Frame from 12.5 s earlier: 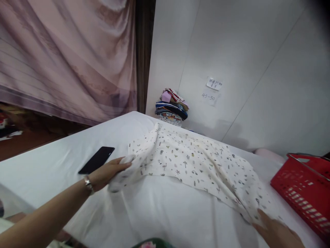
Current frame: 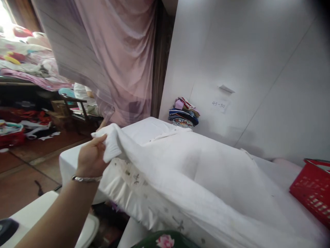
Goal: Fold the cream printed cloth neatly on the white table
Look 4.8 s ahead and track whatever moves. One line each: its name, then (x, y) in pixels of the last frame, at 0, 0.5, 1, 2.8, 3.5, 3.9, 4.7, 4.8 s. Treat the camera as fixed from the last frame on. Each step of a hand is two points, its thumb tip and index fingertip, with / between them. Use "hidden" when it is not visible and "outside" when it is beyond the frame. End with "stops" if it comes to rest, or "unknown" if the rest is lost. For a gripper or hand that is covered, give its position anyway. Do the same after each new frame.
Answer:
cream printed cloth: (193, 183) (208, 177) (203, 150) (199, 176) (204, 173) (205, 173) (202, 181) (201, 182)
left hand: (108, 137)/(113, 128) (154, 119)/(154, 115) (181, 123)/(178, 121) (165, 150)/(163, 148) (170, 135)/(166, 136) (181, 148)/(182, 150) (188, 169)/(187, 166) (187, 169)/(187, 165)

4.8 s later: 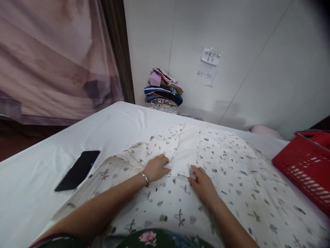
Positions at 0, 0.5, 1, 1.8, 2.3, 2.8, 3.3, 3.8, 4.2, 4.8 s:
cream printed cloth: (187, 183) (186, 183) (200, 193) (200, 196) (202, 197) (202, 193) (199, 193) (195, 186) (195, 190) (194, 194)
left hand: (168, 171)/(169, 164) (167, 154)/(162, 159) (192, 168)/(191, 170) (190, 177)/(193, 179) (192, 184)/(196, 180) (188, 179)/(190, 180) (180, 188)/(185, 187) (177, 194)/(182, 193) (177, 193)/(183, 192) (179, 201)/(185, 200)
right hand: (191, 178)/(190, 165) (198, 176)/(191, 172) (195, 182)/(191, 177) (195, 182)/(192, 180) (196, 181)/(193, 180) (194, 179)/(189, 171) (198, 160)/(194, 154) (182, 142)/(183, 141) (206, 145)/(205, 142) (202, 150)/(202, 144)

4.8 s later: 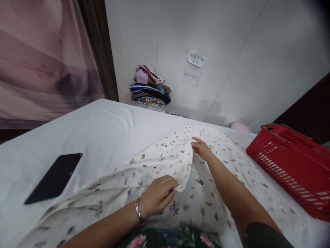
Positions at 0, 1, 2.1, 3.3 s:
cream printed cloth: (186, 185) (185, 184) (181, 183) (169, 181)
left hand: (174, 191)/(179, 190) (104, 171)/(102, 162) (97, 157)/(98, 160) (98, 159)/(101, 159)
right hand: (191, 146)/(191, 140) (197, 156)/(192, 151) (208, 164)/(202, 160) (206, 170)/(204, 167)

